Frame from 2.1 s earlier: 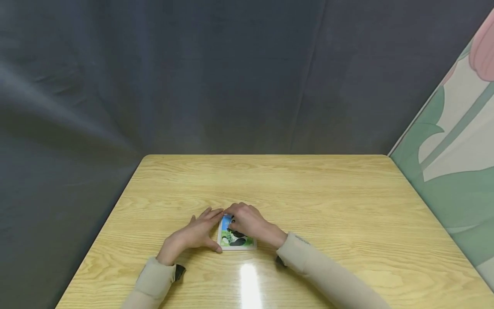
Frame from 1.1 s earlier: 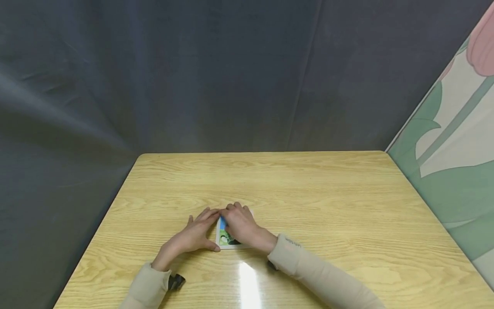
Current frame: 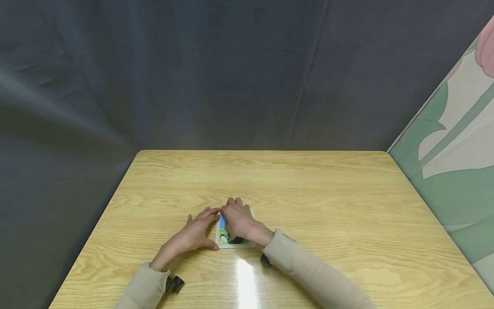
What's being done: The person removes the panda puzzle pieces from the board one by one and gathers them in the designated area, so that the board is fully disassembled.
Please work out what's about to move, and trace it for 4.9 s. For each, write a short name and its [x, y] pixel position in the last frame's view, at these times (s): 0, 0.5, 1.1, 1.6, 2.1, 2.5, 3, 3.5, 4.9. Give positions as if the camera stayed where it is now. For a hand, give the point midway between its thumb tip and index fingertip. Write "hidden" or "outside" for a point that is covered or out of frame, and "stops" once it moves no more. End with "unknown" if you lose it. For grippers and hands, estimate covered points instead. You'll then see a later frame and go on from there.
blue sky corner puzzle piece: [222, 218] [223, 218] [224, 218] [223, 218] [249, 204] [273, 210] [266, 207] hidden [266, 204]
right hand: [229, 222] [230, 221] [227, 221] [228, 217] [254, 206] [279, 213] [274, 210] [251, 216] [241, 220]

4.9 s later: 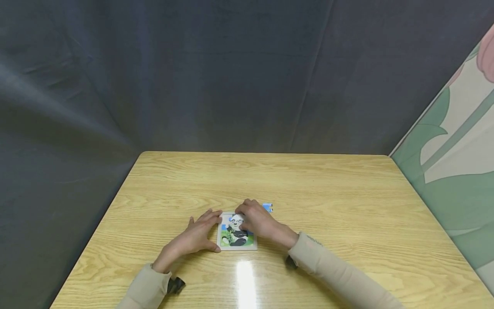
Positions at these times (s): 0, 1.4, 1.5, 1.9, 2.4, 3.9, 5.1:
panda eyes puzzle piece: [236, 219] [235, 217] [238, 226] [237, 227] [237, 227] [293, 207] [293, 207]
right hand: [243, 221] [243, 217] [244, 215] [244, 228] [248, 226] [264, 217] [255, 223]

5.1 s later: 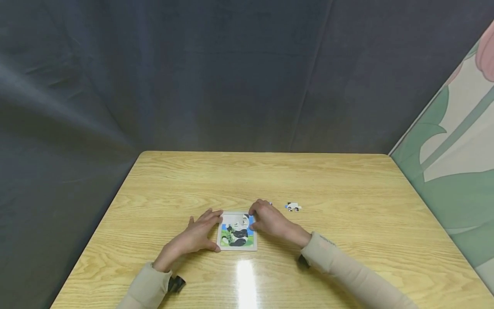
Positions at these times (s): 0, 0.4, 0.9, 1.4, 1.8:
panda ear and sky corner puzzle piece: [248, 220] [248, 219] [265, 205] [317, 204] [319, 205]
right hand: [255, 222] [254, 221] [272, 206] [324, 206] [326, 208]

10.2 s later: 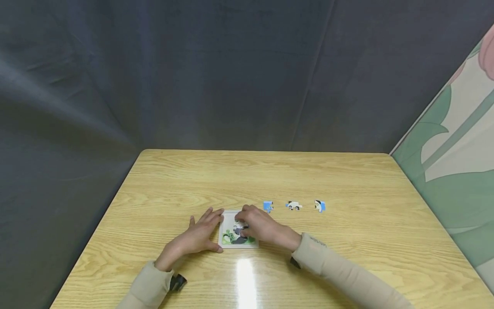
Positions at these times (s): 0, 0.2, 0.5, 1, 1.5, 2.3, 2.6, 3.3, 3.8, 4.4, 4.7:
panda chin and chest puzzle piece: [239, 228] [238, 227] [239, 227] [238, 227] [245, 215] [296, 224] stops
right hand: [244, 228] [243, 229] [243, 229] [243, 229] [251, 216] [304, 230] [305, 230] [263, 227] [256, 230] stops

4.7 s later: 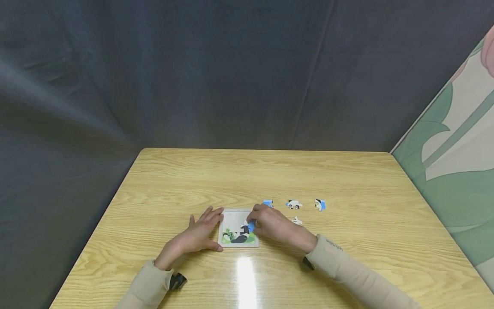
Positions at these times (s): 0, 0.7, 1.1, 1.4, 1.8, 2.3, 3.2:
panda shoulder and sky edge puzzle piece: [249, 227] [249, 227] [249, 227] [249, 226] [255, 218] [315, 217] [323, 224]
right hand: [256, 228] [256, 229] [257, 227] [258, 227] [265, 220] [323, 219] [326, 222]

